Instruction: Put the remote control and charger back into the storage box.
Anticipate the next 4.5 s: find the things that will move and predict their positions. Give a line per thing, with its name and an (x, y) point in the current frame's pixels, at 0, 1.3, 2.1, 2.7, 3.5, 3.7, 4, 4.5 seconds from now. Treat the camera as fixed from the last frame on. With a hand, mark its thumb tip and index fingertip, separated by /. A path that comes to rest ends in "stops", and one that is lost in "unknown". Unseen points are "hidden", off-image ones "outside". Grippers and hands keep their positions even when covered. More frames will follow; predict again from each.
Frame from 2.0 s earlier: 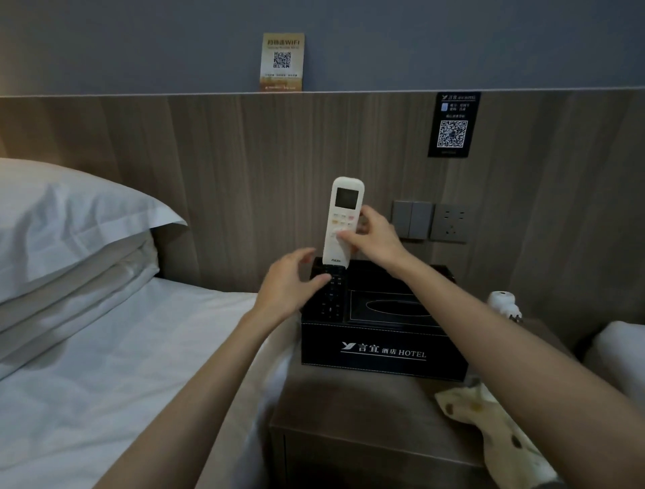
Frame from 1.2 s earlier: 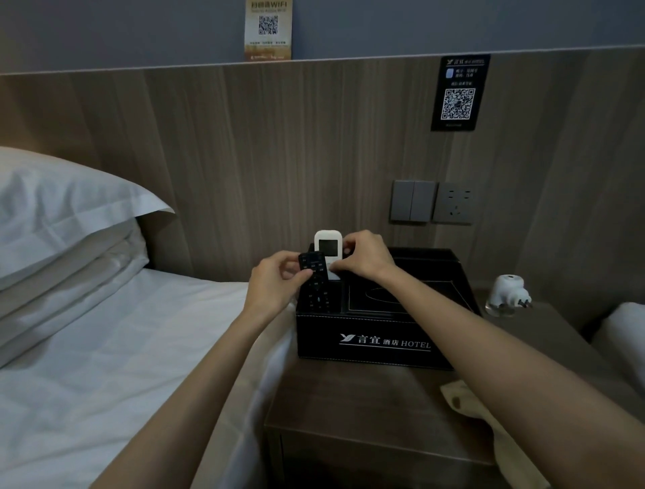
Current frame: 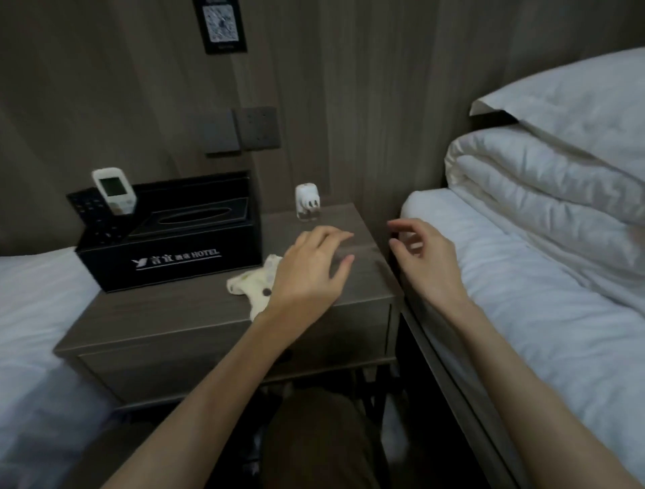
slim black remote control: hidden hidden hidden (446, 273) (147, 224) (73, 208) (36, 185) (75, 190)
left hand: (350, 253)/(349, 231) (381, 298)/(384, 279) (381, 297)/(383, 277) (378, 289)/(377, 262) (117, 204)/(127, 190) (64, 195)/(49, 174) (7, 163)/(3, 153) (58, 250)/(64, 226)

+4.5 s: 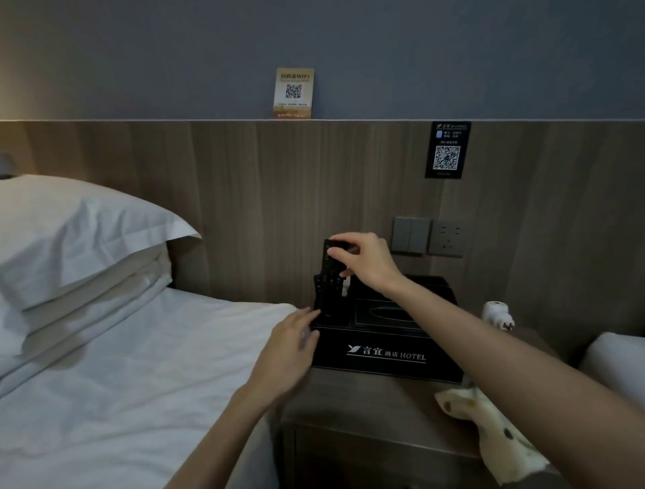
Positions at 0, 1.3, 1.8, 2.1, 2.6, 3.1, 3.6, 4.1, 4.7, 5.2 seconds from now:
slim black remote control: (334, 277) (337, 300) (337, 299) (338, 298) stops
white plug-in charger: (497, 317) (497, 317) (497, 317) (497, 317) (492, 319) (483, 308) (407, 255) (370, 259) (372, 268) (390, 257)
left hand: (318, 328)/(319, 305) (323, 288)/(328, 279) (326, 281)/(321, 267) (376, 290)/(380, 275) (409, 329)/(406, 309) (405, 330)/(404, 314) (374, 338)/(380, 321) (365, 345)/(372, 326) (364, 343)/(373, 323) (346, 348)/(331, 307)
right hand: (329, 251)/(327, 239) (340, 295)/(338, 285) (349, 284)/(358, 271) (425, 287)/(425, 274) (486, 324)/(492, 297) (485, 312)/(486, 287) (402, 257)/(401, 227) (361, 262)/(365, 237) (366, 286)/(376, 247) (412, 351)/(398, 314)

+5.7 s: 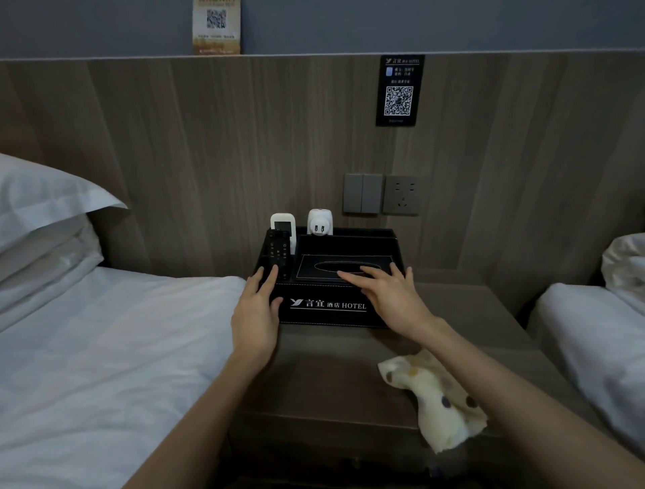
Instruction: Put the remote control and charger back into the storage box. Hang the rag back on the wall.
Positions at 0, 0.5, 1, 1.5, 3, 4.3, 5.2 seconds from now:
black hotel storage box: (331, 278) (333, 266) (333, 262) (324, 259) stops
yellow polka-dot rag: (436, 398) (436, 398) (436, 398) (426, 387) (446, 314) (450, 242) (460, 63)
left hand: (277, 295)/(273, 264) (285, 275)/(282, 247) (309, 278)/(298, 245) (404, 386)/(405, 352) (419, 297)/(407, 228) (426, 210)/(432, 211) (436, 38)/(434, 42)
right hand: (364, 282)/(341, 264) (361, 265)/(343, 250) (382, 286)/(366, 268) (423, 402)/(431, 376) (436, 244)/(424, 248) (505, 198)/(495, 192) (515, 25)/(502, 32)

